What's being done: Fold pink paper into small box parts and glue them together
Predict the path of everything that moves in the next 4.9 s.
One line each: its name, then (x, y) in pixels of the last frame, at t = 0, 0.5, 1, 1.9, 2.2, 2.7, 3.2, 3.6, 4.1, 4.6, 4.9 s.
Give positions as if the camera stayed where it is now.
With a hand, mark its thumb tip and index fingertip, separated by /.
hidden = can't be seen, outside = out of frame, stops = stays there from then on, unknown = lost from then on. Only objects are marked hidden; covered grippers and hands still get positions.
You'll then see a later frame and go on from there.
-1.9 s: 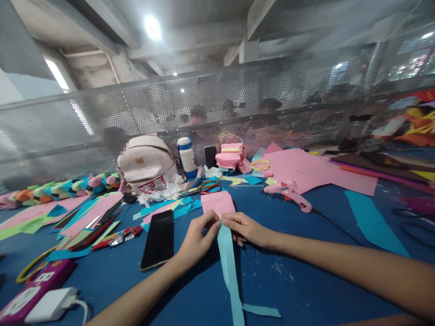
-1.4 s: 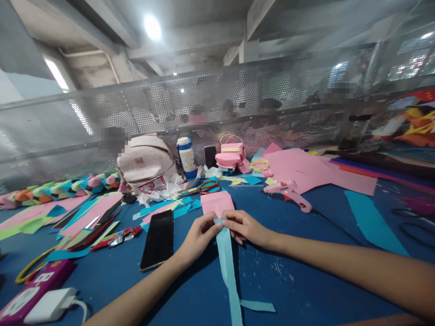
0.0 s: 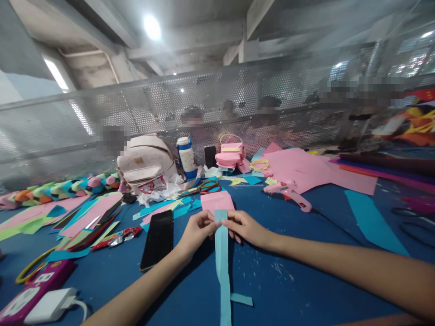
light blue paper strip: (224, 264) (231, 266) (231, 267) (233, 266) (233, 265) (235, 262) (235, 260) (235, 261) (239, 256) stops
light blue paper strip: (219, 270) (224, 271) (225, 271) (227, 271) (227, 269) (228, 268) (227, 266) (225, 265) (233, 264) stops

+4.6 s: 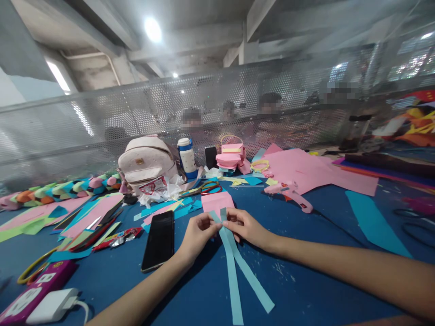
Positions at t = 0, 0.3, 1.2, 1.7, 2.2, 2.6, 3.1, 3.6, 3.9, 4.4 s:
light blue paper strip: (239, 259) (238, 258) (229, 260) (231, 254) (231, 253) (231, 253) (230, 249) (228, 244) stops
light blue paper strip: (232, 267) (231, 265) (219, 259) (222, 253) (224, 256) (224, 255) (222, 250) (222, 246) (222, 246) (223, 242)

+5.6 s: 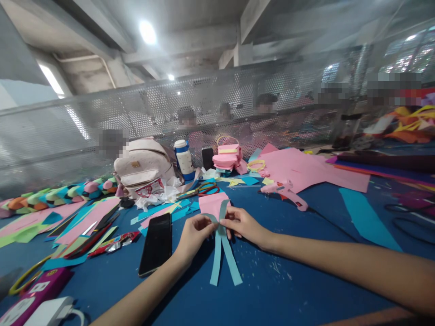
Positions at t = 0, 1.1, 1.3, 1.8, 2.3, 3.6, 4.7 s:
light blue paper strip: (225, 241) (225, 237) (224, 235) (223, 231) (223, 232) (206, 198) (218, 211)
light blue paper strip: (218, 241) (219, 238) (218, 237) (222, 233) (223, 234) (216, 184) (216, 184)
folded pink paper: (214, 205) (214, 205) (214, 205) (214, 205) (214, 205) (214, 205) (219, 224)
left hand: (221, 223)/(216, 226) (221, 225)/(218, 227) (220, 224)/(217, 227) (222, 226)/(218, 226) (223, 226)/(218, 228) (203, 212)/(207, 200) (211, 210)/(213, 211)
right hand: (218, 221)/(220, 223) (218, 221)/(221, 222) (218, 222)/(223, 224) (218, 221)/(224, 223) (219, 219)/(224, 222) (218, 199)/(215, 206) (221, 196)/(230, 201)

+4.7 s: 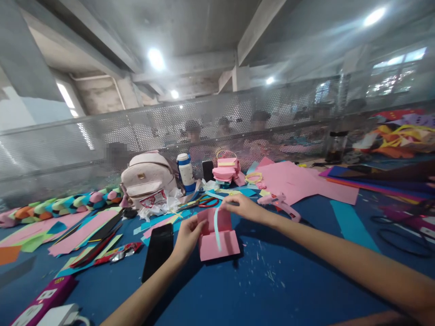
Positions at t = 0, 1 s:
light blue paper strip: (216, 220) (230, 201)
right hand: (220, 206)/(228, 212) (218, 218)/(222, 214)

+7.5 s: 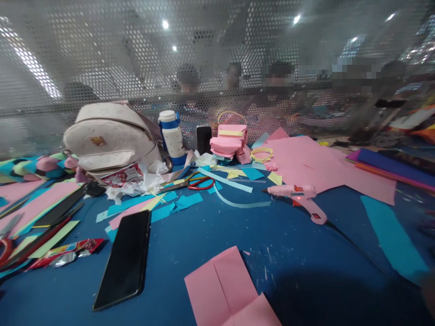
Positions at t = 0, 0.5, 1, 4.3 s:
folded pink paper: (231, 299) (231, 299) (239, 283) (240, 300)

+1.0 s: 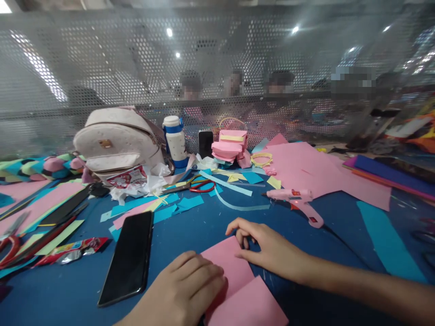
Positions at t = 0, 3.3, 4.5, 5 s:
folded pink paper: (238, 286) (239, 303) (237, 301) (235, 301)
right hand: (239, 254)/(227, 238) (247, 264)/(227, 250) (248, 258)/(230, 249) (248, 258)/(231, 249)

